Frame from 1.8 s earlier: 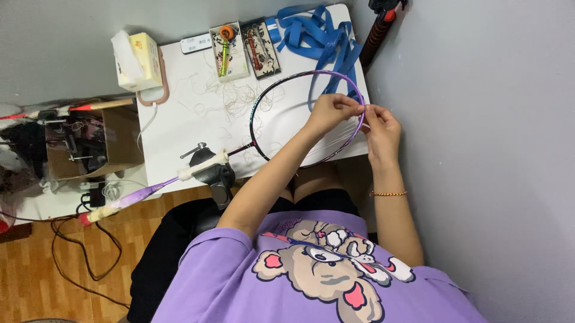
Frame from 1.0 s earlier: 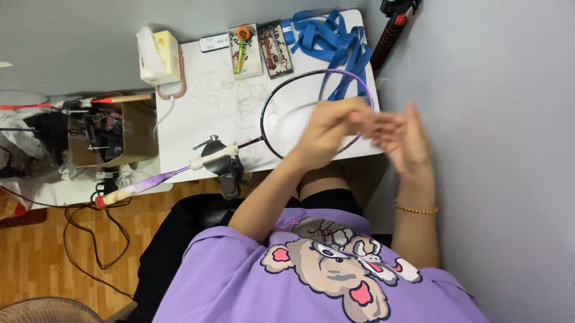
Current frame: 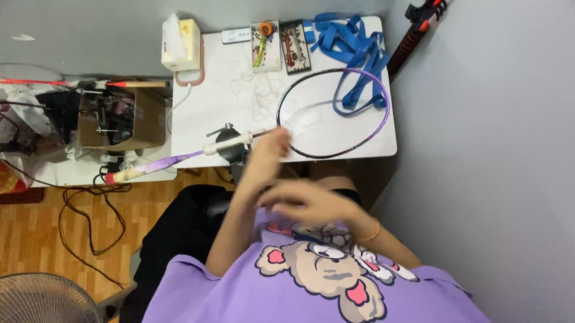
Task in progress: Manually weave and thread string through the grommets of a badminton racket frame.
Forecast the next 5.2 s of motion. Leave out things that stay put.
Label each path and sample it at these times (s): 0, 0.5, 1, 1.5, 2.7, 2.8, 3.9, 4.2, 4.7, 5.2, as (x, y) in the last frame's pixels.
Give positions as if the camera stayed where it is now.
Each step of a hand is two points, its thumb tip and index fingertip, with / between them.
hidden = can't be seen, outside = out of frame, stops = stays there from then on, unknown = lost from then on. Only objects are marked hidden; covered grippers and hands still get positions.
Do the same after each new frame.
thin white racket string: (265, 99) (260, 106) (256, 108) (265, 110) (165, 207) (173, 202) (242, 173) (297, 163) (341, 172) (329, 175)
left hand: (282, 139)/(288, 143) (194, 118)/(212, 127) (207, 128)/(227, 129) (245, 135)/(257, 132) (54, 218)/(51, 222) (122, 168)/(135, 185) (220, 157)/(224, 174) (307, 165)/(301, 180) (324, 165)/(323, 180) (327, 154)/(329, 169)
right hand: (279, 211)/(260, 205) (392, 111)/(388, 112) (396, 116)/(400, 113) (399, 118)/(405, 114) (369, 130)/(367, 124) (335, 151)/(331, 148) (310, 174)/(305, 181) (285, 199)/(286, 203) (393, 111)/(360, 119) (340, 178)/(330, 187)

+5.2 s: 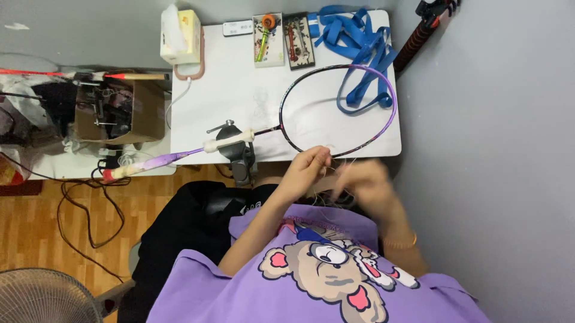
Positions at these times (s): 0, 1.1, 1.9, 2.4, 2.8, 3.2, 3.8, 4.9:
thin white racket string: (332, 179) (332, 175) (157, 265) (315, 205) (167, 204) (252, 199) (110, 202) (176, 196)
left hand: (331, 158)/(332, 173) (324, 153)/(332, 169) (1, 310)/(44, 320) (323, 202)/(327, 206) (90, 225)/(118, 231) (253, 170)/(270, 170) (61, 225)/(68, 235) (60, 210)/(71, 224)
right hand: (344, 184)/(334, 193) (347, 182)/(339, 189) (414, 108)/(405, 95) (268, 257)/(265, 267) (404, 116)/(384, 104) (261, 246)/(259, 246) (406, 113)/(392, 99) (340, 133)/(333, 141)

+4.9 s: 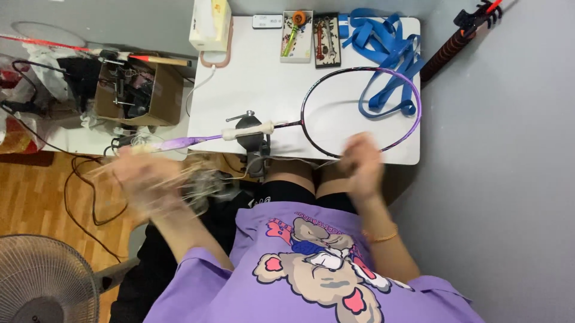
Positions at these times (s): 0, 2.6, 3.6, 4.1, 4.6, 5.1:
thin white racket string: (193, 184) (333, 86) (347, 86) (364, 90) (349, 95) (343, 95)
left hand: (80, 185)/(89, 199) outside outside (408, 39)/(409, 36) (414, 74)/(412, 69) (402, 123)/(405, 119)
right hand: (360, 140)/(351, 148) (433, 83)/(432, 90) (416, 9)/(400, 26) (410, 46)/(422, 17) (426, 77)/(428, 70) (423, 121)/(420, 120)

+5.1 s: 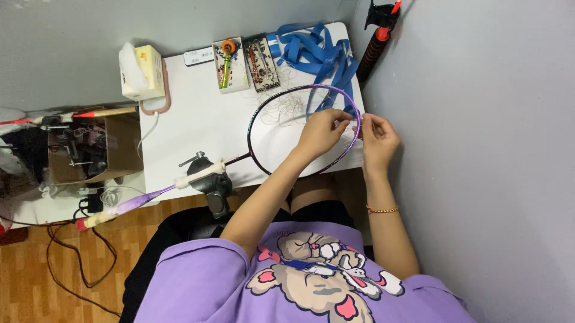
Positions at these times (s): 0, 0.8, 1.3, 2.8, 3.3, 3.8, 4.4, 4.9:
thin white racket string: (287, 108) (287, 113) (300, 110) (294, 107) (293, 106) (292, 108) (288, 111) (313, 113)
left hand: (348, 123)/(350, 119) (351, 122)/(350, 118) (295, 132)/(293, 128) (263, 165)/(263, 154) (265, 161)/(266, 155) (264, 161)/(265, 156) (106, 198)/(106, 198) (245, 200)/(251, 196)
right hand: (368, 117)/(366, 116) (362, 119)/(361, 116) (304, 128)/(307, 125) (269, 151)/(271, 153) (271, 151)/(272, 152) (266, 154)/(268, 155) (252, 165)/(252, 162) (193, 287)/(199, 293)

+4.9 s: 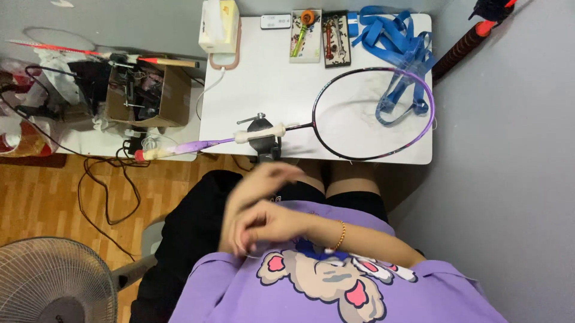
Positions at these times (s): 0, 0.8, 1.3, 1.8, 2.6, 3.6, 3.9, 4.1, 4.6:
thin white racket string: (391, 99) (406, 98) (406, 96) (412, 101) (197, 180) (312, 163) (423, 104) (431, 103) (241, 167)
left hand: (292, 173)/(297, 171) (231, 152)/(230, 148) (167, 155)/(173, 156) (257, 148)/(266, 152) (139, 190)/(149, 209) (308, 145)/(313, 157) (280, 139)/(284, 155) (258, 137)/(262, 152) (198, 136)/(206, 151)
right hand: (243, 240)/(246, 247) (265, 204)/(261, 210) (301, 147)/(286, 138) (287, 169)/(285, 176) (320, 134)/(303, 126) (346, 154)/(336, 152) (455, 109)/(433, 100) (434, 103)/(440, 101) (483, 102)/(509, 71)

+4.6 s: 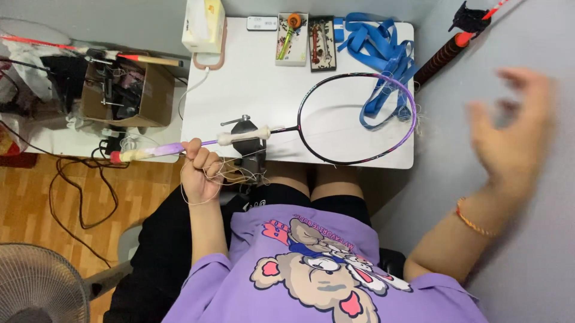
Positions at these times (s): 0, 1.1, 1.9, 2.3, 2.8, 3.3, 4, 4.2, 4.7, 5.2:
thin white racket string: (229, 172) (222, 172) (238, 188) (246, 180) (411, 116) (429, 120) (448, 131) (450, 126) (411, 127) (412, 127)
left hand: (184, 141)/(192, 157) (166, 144)/(173, 161) (204, 160)/(200, 166) (232, 153)/(224, 157) (265, 77)/(264, 93) (280, 87)/(273, 94) (173, 69)/(178, 70) (167, 58)/(174, 72) (167, 39)/(175, 52) (174, 50)/(185, 66)
right hand: (468, 111)/(492, 82) (460, 125)/(466, 130) (263, 212)/(269, 180) (251, 199)/(249, 194) (246, 86)/(245, 87) (380, 142)/(382, 136) (483, 137)/(486, 141) (541, 116)/(546, 121) (332, 149)/(332, 118) (285, 135)/(283, 138)

